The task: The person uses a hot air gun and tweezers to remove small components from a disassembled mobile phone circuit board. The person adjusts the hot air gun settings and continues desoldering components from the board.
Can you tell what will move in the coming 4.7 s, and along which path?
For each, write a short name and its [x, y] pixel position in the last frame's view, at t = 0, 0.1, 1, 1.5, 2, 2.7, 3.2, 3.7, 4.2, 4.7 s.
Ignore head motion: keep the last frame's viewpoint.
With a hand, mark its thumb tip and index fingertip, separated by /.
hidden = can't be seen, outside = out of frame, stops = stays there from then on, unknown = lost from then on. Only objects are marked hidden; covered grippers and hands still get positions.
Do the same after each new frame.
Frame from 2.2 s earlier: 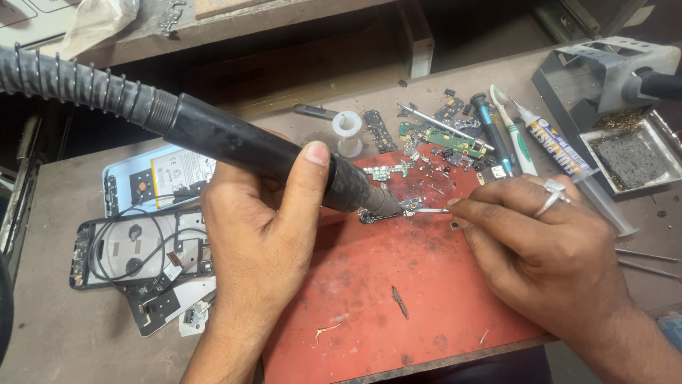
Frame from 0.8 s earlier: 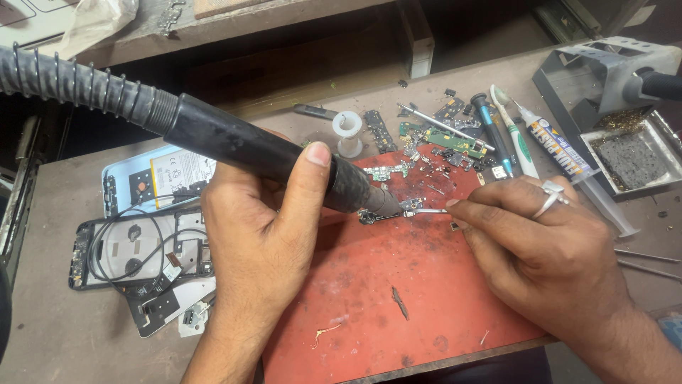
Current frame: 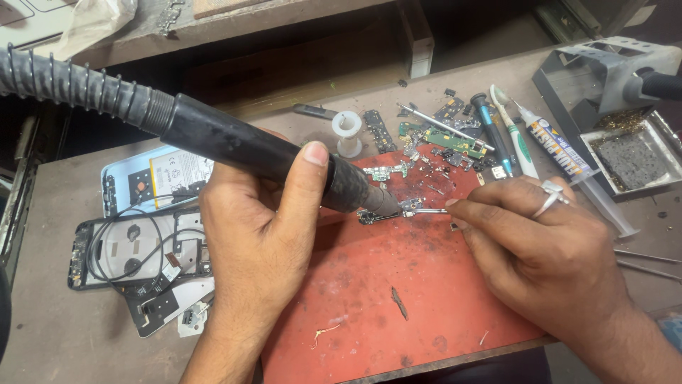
black hot air gun: [256, 150] [254, 151] [257, 150] [262, 151] [288, 142] [284, 137] stops
metal tweezers: [438, 211] [441, 208] [441, 209] [453, 196] [454, 192] [451, 198] [451, 198] [449, 200] [446, 195] [448, 187]
left hand: [313, 151]/[307, 161] [313, 148]/[304, 159] [314, 152]/[308, 162] [323, 152]/[318, 160] [359, 149]/[332, 156] [356, 148]/[326, 147] [351, 148]/[323, 154] [351, 152]/[323, 158] [354, 146]/[327, 152] [351, 151]/[324, 156]
right hand: [470, 223]/[462, 209] [477, 223]/[466, 206] [472, 223]/[464, 209] [481, 207]/[480, 190] [484, 204]/[479, 188] [475, 209]/[473, 193] [475, 209]/[473, 190] [471, 209]/[471, 193] [469, 208]/[462, 186] [471, 202]/[466, 183]

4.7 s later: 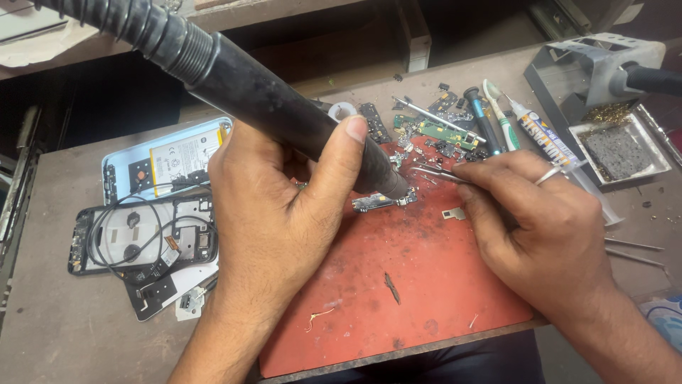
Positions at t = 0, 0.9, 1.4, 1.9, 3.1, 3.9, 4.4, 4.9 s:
metal tweezers: [444, 174] [456, 160] [449, 177] [449, 175] [448, 175] [451, 176] [446, 179] [445, 180]
right hand: [467, 188]/[462, 170] [473, 164]/[474, 150] [474, 184]/[471, 174] [468, 181]/[468, 168] [466, 181]/[466, 170] [469, 178]/[466, 169] [470, 187]/[468, 175] [467, 186]/[467, 176]

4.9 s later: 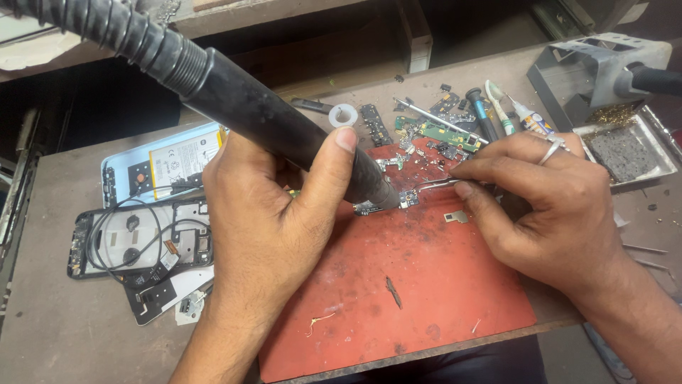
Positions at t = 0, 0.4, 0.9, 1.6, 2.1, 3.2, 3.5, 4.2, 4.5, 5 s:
metal tweezers: [443, 182] [442, 183] [443, 183] [443, 185] [435, 192] stops
right hand: [465, 188]/[465, 178] [465, 189]/[465, 179] [466, 189]/[465, 180] [463, 190]/[463, 177] [459, 198]/[457, 184] [462, 204]/[452, 195] stops

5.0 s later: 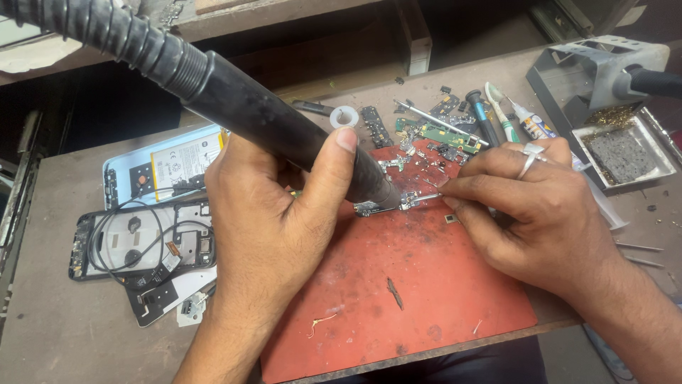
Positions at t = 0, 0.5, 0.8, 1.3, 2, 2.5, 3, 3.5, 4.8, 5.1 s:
black hot air gun: [276, 127] [275, 128] [274, 128] [273, 128] [276, 129] [269, 127] [276, 128] [271, 127] [269, 127] [262, 126]
metal tweezers: [433, 196] [432, 196] [431, 196] [432, 196] [431, 197] [431, 197] [432, 197] [432, 197] [431, 197] [471, 155]
left hand: [347, 133]/[323, 139] [344, 137]/[327, 137] [345, 133]/[320, 145] [343, 134]/[318, 139] [345, 135]/[326, 139] [337, 134]/[318, 139] [345, 132]/[322, 141] [341, 133]/[316, 141] [338, 136]/[319, 141] [331, 131]/[313, 143]
right hand: [462, 207]/[452, 201] [461, 208]/[451, 202] [462, 207]/[452, 201] [463, 208]/[453, 201] [462, 209]/[452, 202] [460, 208]/[452, 202] [462, 208]/[451, 201] [461, 209]/[451, 200] [461, 206]/[453, 200] [496, 159]/[499, 144]

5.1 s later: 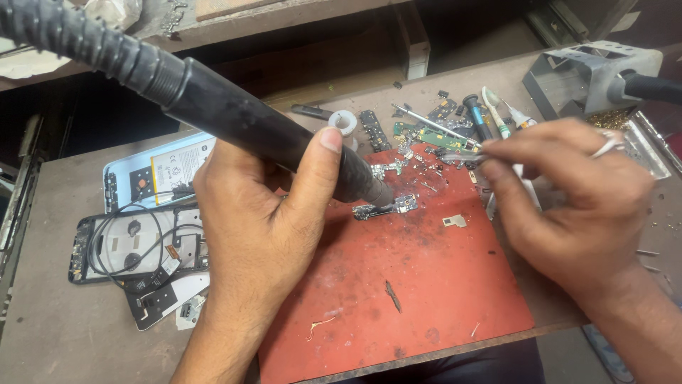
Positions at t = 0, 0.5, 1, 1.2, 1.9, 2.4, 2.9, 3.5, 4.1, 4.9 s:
black hot air gun: [260, 130] [236, 122] [233, 125] [234, 128] [229, 129] [233, 133] stops
left hand: [329, 134]/[311, 147] [308, 115]/[294, 128] [300, 122]/[286, 129] [302, 125]/[288, 131] [294, 126]/[278, 132] [298, 131]/[277, 137] stops
right hand: [494, 162]/[497, 147] [489, 157]/[490, 145] [488, 166]/[486, 156] [485, 171]/[483, 161] [486, 170]/[486, 160] [484, 168]/[483, 156] stops

